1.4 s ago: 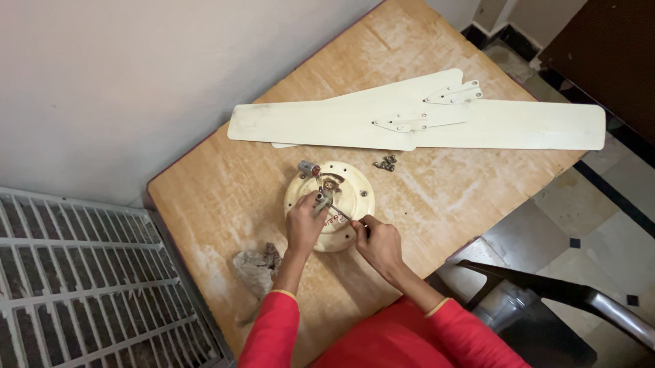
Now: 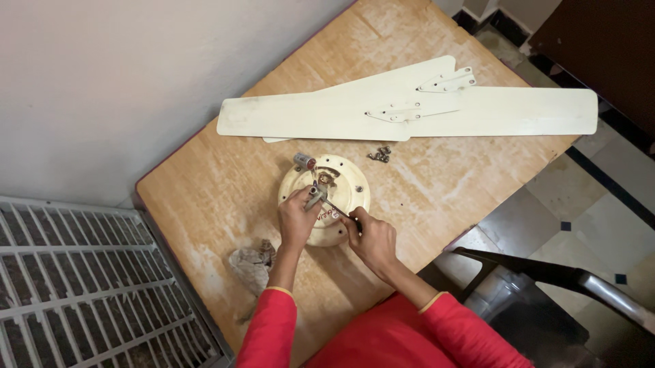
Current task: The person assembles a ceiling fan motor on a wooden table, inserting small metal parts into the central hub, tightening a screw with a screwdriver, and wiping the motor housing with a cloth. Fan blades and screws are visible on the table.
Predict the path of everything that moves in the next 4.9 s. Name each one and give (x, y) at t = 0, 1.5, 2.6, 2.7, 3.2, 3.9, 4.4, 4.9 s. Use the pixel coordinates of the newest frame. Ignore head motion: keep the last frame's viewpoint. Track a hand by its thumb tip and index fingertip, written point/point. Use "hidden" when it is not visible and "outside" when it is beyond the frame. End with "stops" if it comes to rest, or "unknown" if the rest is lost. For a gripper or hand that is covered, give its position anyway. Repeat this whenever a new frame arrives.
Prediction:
black-handled screwdriver: (347, 216) (371, 204) (356, 196) (352, 197) (328, 199) stops
grey cylindrical capacitor: (304, 160) (304, 160) (294, 176) (291, 176) (298, 181) (350, 174) (320, 199) (330, 218)
left hand: (320, 201)/(312, 184) (289, 199)/(293, 181) (298, 182)/(294, 169) (297, 183)/(290, 166) (300, 191)/(298, 168) (307, 222)/(302, 209) (307, 222)/(304, 212) (315, 225)/(315, 214)
right hand: (344, 220)/(352, 219) (382, 214)/(386, 203) (368, 209)/(377, 191) (357, 204)/(363, 185) (307, 195)/(306, 168) (348, 186)/(352, 167) (332, 204)/(325, 186) (344, 219)/(331, 206)

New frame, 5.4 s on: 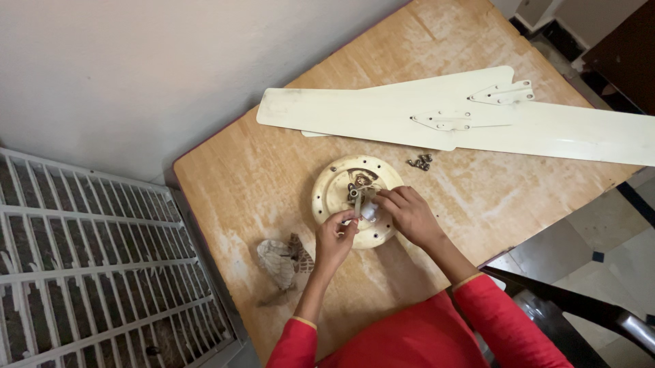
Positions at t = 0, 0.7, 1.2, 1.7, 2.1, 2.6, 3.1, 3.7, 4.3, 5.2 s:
grey cylindrical capacitor: (369, 210) (365, 206) (367, 207) (366, 208) (365, 208) (357, 210) (351, 208) stops
left hand: (356, 222)/(354, 212) (355, 224)/(353, 209) (354, 220)/(355, 210) (369, 233)/(354, 211) (386, 245)/(349, 211) (386, 242)/(343, 211) (386, 240)/(342, 214) (363, 226)/(326, 192) (347, 225)/(339, 192) (339, 226)/(339, 197)
right hand: (391, 212)/(376, 196) (386, 211)/(373, 197) (390, 211)/(374, 197) (381, 214)/(374, 198) (381, 217)/(372, 202) (365, 225)/(364, 211) (359, 224)/(364, 211) (373, 224)/(377, 206) (360, 228)/(363, 207) (363, 223)/(365, 203)

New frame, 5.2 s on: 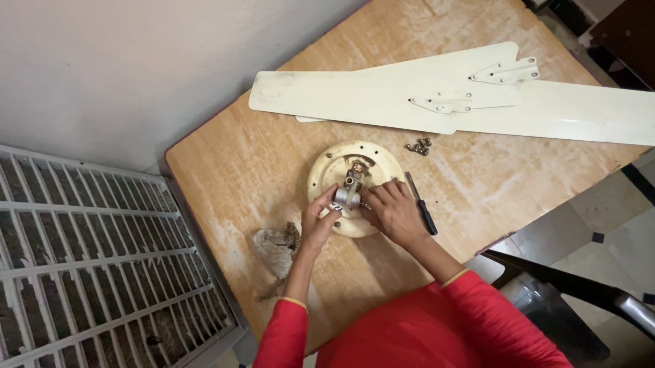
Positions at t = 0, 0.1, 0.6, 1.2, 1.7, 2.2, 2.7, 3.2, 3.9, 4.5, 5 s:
black-handled screwdriver: (421, 202) (421, 202) (421, 202) (421, 202) (412, 205) (425, 199) (368, 169) (338, 190) (321, 201) stops
left hand: (337, 213)/(336, 184) (339, 211)/(337, 185) (343, 206)/(339, 187) (344, 204)/(339, 192) (350, 201)/(336, 181) (350, 190)/(342, 175) (348, 188)/(343, 173) (347, 186)/(344, 173) (346, 184)/(343, 171) (342, 180)/(345, 174) (346, 177)/(347, 170)
right hand: (361, 211)/(362, 190) (362, 212)/(364, 195) (361, 209)/(361, 191) (369, 203)/(360, 184) (408, 196)/(412, 181) (423, 198)/(427, 191) (389, 145)/(391, 135) (355, 158)/(366, 151) (341, 166)/(363, 152) (333, 169)/(351, 155) (330, 162)/(357, 156)

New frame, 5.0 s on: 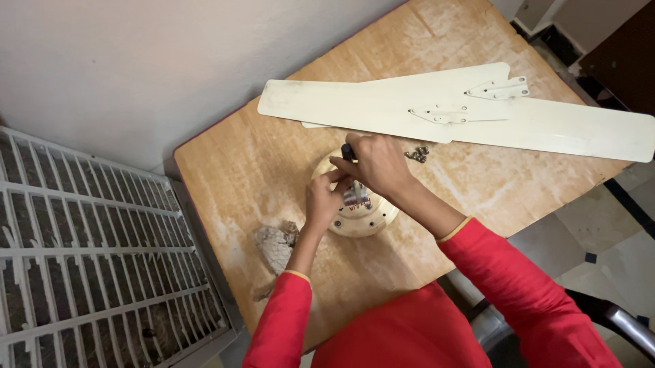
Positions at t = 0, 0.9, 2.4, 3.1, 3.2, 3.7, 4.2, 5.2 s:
black-handled screwdriver: (348, 154) (358, 156) (350, 161) (349, 160) (347, 159) (351, 164) (348, 154) (411, 174)
left hand: (349, 178)/(349, 172) (347, 177)/(351, 170) (349, 176)/(353, 169) (349, 176)/(350, 166) (349, 176)/(350, 165) (350, 180)/(349, 166) (349, 181)/(348, 169) (384, 208)/(395, 202)
right hand: (335, 161)/(360, 156) (343, 161)/(368, 158) (352, 171)/(344, 158) (350, 169)/(344, 159) (350, 166)/(352, 158) (360, 167)/(349, 159) (347, 155)/(346, 143) (427, 189)/(431, 186)

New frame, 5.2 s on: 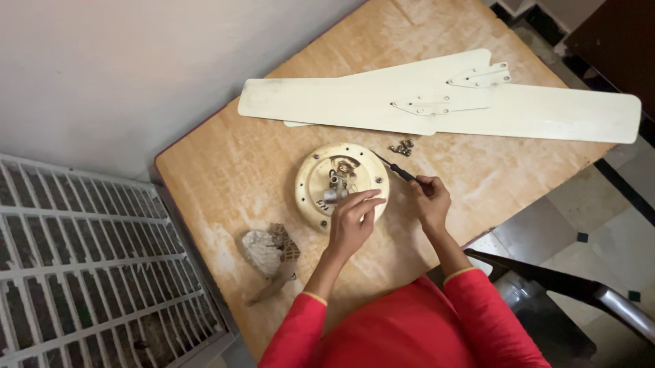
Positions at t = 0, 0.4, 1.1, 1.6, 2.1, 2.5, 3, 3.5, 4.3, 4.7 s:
black-handled screwdriver: (397, 170) (395, 185) stops
grey cylindrical capacitor: (334, 195) (334, 195) (334, 195) (333, 201) (343, 200) (336, 187) (327, 172) (332, 173) (330, 170) hidden
dirty grey cloth rag: (270, 255) (270, 255) (310, 242) (398, 200) (338, 160) (343, 165) (338, 221) (362, 176) (362, 192) (354, 196)
left hand: (370, 206)/(381, 200) (300, 233)/(277, 215) (317, 234)/(320, 224) (339, 199)/(324, 180) (342, 184)/(338, 181) (340, 185)/(338, 178) (331, 192)/(341, 178) (334, 197)/(345, 181) (335, 189)/(346, 177) (337, 187)/(344, 180)
right hand: (414, 183)/(418, 181) (412, 185)/(415, 179) (322, 271)/(308, 237) (408, 175)/(408, 171) (351, 175)/(335, 152) (361, 193)/(347, 172) (343, 243)/(331, 231) (376, 193)/(362, 171) (367, 218)/(354, 207) (366, 220)/(352, 209)

